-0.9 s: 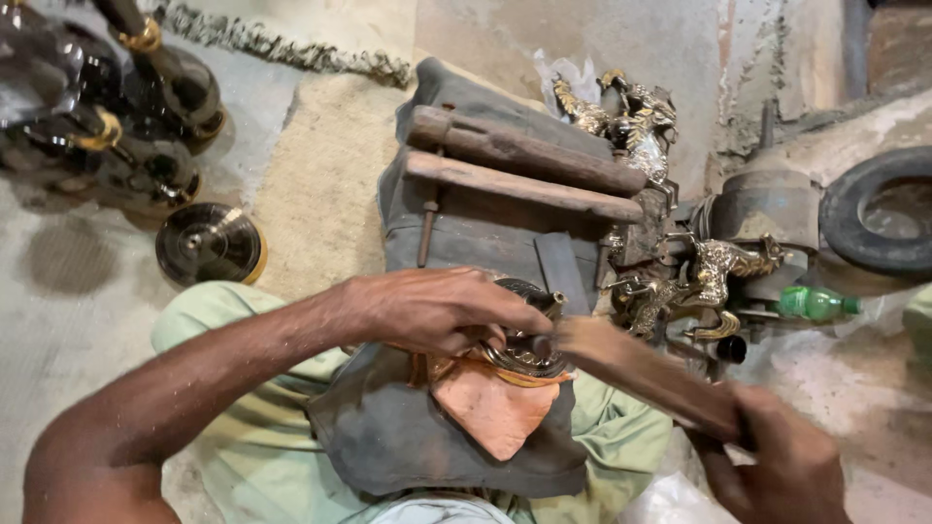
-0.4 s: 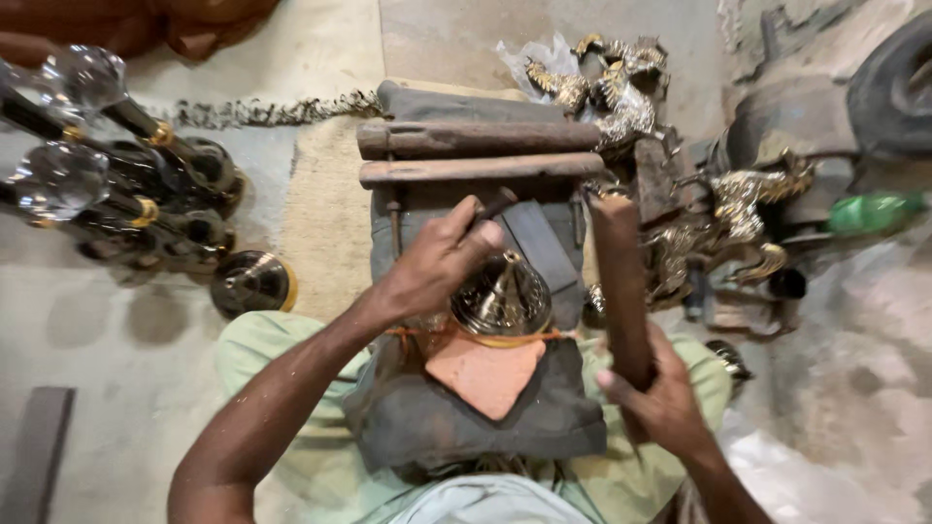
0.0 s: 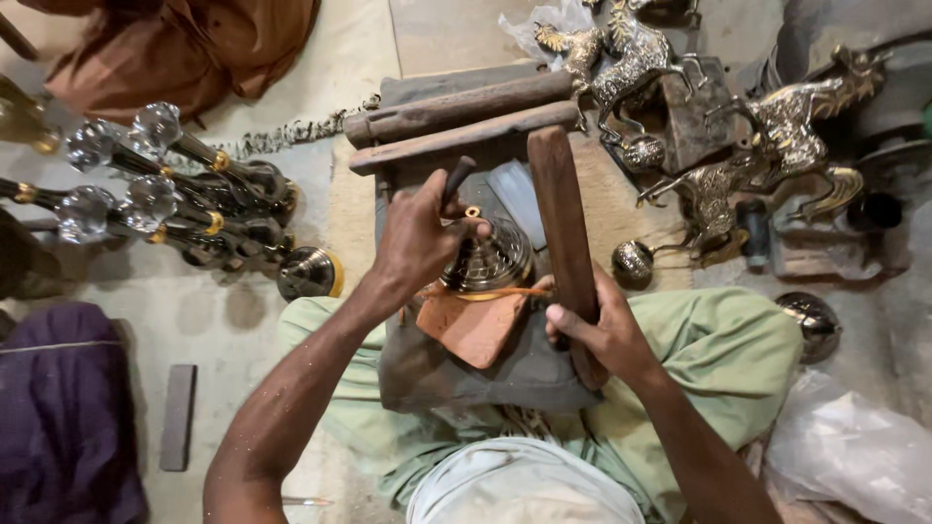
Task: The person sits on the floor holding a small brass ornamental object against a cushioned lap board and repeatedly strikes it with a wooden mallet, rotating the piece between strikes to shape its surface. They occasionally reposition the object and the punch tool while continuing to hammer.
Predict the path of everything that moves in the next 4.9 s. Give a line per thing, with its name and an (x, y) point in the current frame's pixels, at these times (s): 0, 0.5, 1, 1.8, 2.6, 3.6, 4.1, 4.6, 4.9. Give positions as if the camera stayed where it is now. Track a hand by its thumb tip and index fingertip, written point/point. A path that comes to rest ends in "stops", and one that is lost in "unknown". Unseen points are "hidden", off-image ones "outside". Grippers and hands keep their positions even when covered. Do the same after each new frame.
wooden mallet stick: (568, 255) (579, 243) (610, 246) (647, 240) (633, 239) (606, 247) (647, 234) (598, 249) (636, 231)
dark metal punch: (454, 182) (450, 221) (510, 243) (515, 250) hidden hidden (490, 245) (484, 247) (480, 247)
left hand: (481, 222)/(451, 209) (457, 248)/(457, 222) (478, 283)/(508, 240) (478, 288)/(507, 242) (487, 278)/(509, 231) (469, 276)/(491, 237) (459, 275)/(490, 241) (453, 269)/(483, 240) (452, 271)/(480, 242)
right hand: (551, 310)/(550, 275) (562, 301)/(572, 271) (624, 307)/(641, 251) (684, 302)/(692, 243) (670, 266)/(683, 215) (664, 278)/(654, 206) (657, 277)/(654, 207) (662, 275)/(648, 212) (649, 263)/(638, 208)

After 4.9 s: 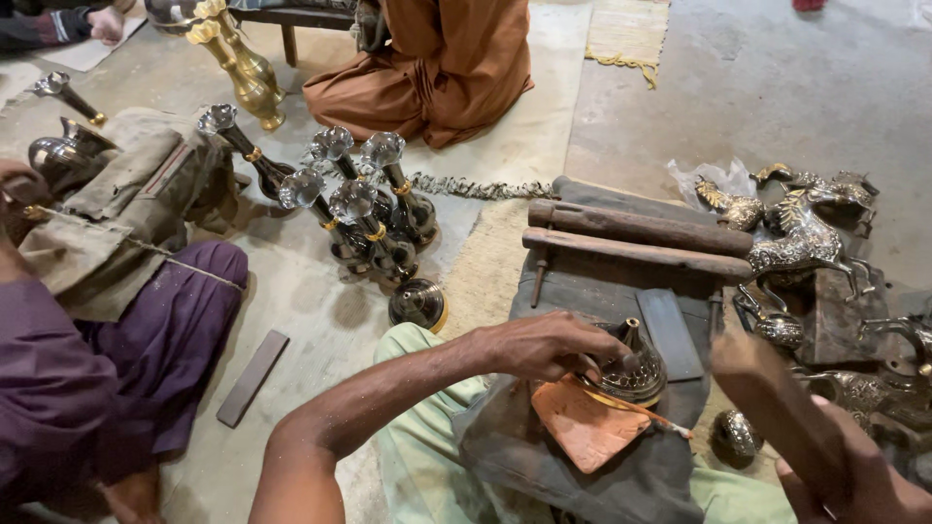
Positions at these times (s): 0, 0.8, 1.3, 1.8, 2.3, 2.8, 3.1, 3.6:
wooden mallet stick: (782, 415) (724, 416) (701, 408) (707, 408) (690, 412) (629, 372) (725, 343) (707, 360)
dark metal punch: (625, 362) (615, 333) (635, 289) (637, 312) (639, 336) (595, 386) (572, 334) (572, 318)
orange elastic strap: (620, 405) (620, 405) (620, 405) (620, 405) (620, 405) (620, 405) (623, 374) (624, 366)
left hand: (585, 371)/(629, 359) (599, 355)/(616, 345) (651, 337)/(647, 308) (634, 331)/(607, 299) (633, 374)/(636, 338) (588, 407)/(611, 380) (561, 361)/(573, 330) (583, 357)/(583, 319)
right hand: (785, 454)/(795, 394) (772, 471)/(777, 407) (668, 451)/(681, 410) (669, 443)/(684, 407) (677, 471)/(692, 408) (644, 471)/(640, 397) (701, 411)/(710, 332) (682, 402)/(707, 364)

